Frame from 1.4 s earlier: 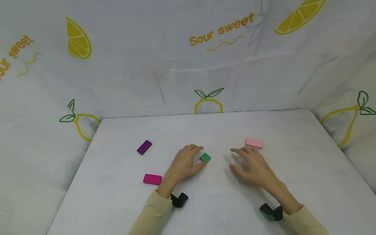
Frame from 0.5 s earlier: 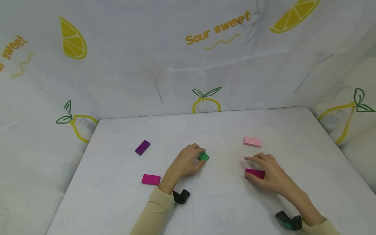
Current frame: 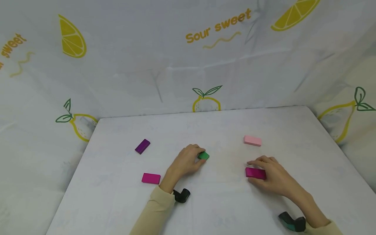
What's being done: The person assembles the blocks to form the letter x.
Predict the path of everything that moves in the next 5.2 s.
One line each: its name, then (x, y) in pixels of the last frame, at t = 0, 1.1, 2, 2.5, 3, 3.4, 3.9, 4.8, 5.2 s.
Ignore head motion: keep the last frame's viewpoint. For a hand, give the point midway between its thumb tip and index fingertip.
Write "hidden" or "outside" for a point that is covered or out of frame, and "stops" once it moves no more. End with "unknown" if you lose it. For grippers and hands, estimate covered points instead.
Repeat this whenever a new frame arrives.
magenta rectangular block: (256, 173) (250, 172) (230, 168) (221, 165) (217, 165) (217, 165) stops
right hand: (253, 174) (249, 175) (230, 169) (221, 167) (217, 166) (216, 166) (215, 165) stops

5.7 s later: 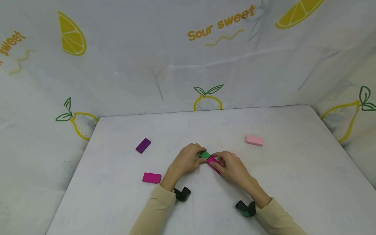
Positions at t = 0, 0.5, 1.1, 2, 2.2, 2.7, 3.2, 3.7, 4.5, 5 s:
left hand: (211, 156) (211, 156) (211, 157) (211, 157) (211, 157) (209, 155) (187, 156) (166, 167) (161, 179) (160, 182)

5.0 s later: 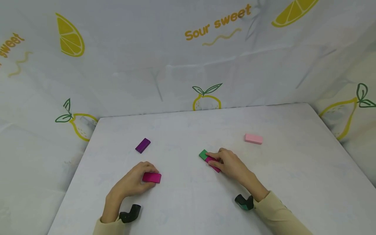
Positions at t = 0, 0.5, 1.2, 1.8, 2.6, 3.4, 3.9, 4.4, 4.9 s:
magenta rectangular block: (152, 178) (152, 176) (159, 170) (169, 167) (183, 164) (193, 163) (196, 161) stops
left hand: (160, 181) (160, 179) (166, 171) (176, 169) (191, 165) (201, 163) (203, 163) stops

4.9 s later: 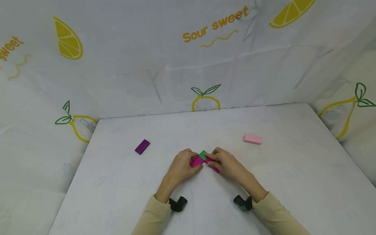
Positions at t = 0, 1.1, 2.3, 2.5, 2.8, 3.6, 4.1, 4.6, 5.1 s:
left hand: (205, 163) (205, 164) (211, 158) stops
right hand: (212, 160) (211, 160) (212, 160) (211, 160) (212, 160) (244, 141) (255, 138) stops

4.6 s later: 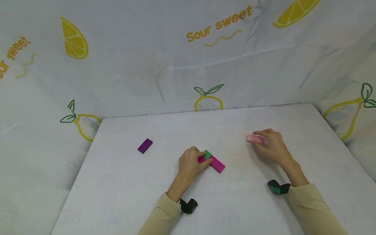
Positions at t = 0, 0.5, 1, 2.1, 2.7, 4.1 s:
light pink rectangular block: (255, 138) (254, 138) (255, 139) (244, 139) (233, 142) (215, 148)
right hand: (259, 139) (258, 140) (258, 140) (248, 141) (238, 143) (219, 149)

